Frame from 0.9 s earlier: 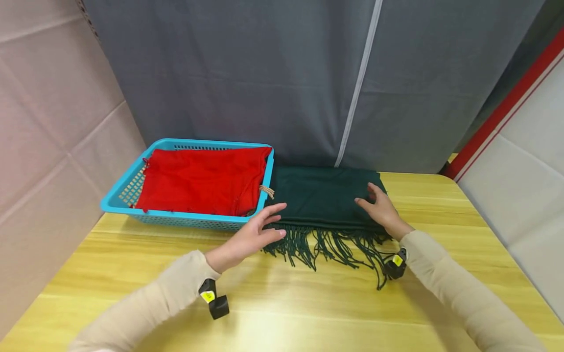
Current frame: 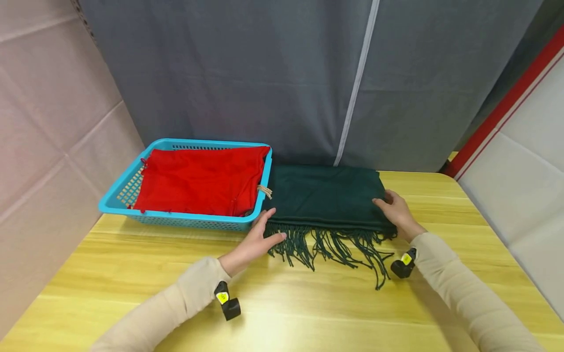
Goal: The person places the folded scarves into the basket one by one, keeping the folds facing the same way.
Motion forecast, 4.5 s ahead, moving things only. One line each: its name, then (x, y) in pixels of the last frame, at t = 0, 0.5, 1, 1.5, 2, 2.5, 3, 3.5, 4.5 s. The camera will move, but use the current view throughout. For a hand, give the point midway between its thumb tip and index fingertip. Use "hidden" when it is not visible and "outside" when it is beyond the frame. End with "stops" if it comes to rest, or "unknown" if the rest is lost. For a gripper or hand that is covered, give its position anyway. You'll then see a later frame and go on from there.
dark green fringed scarf: (324, 199) (324, 199) (326, 199) (327, 199) (326, 199) (327, 199) (327, 200) (326, 207) (326, 228)
left hand: (279, 222) (278, 218) (278, 211) (274, 206) (274, 204) (273, 204) (270, 205) (269, 212) (274, 239)

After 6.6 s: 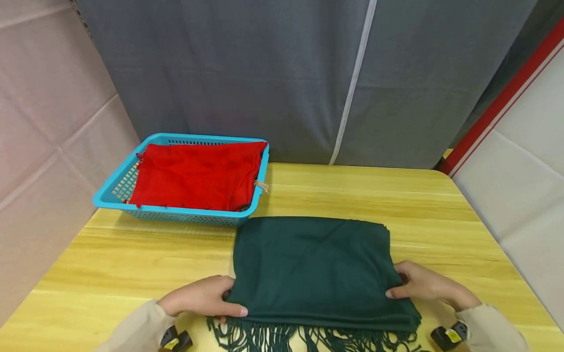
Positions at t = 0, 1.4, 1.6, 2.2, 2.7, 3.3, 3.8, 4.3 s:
left hand: (237, 311) (238, 260) (241, 261) (250, 261) (256, 262) (252, 257) stops

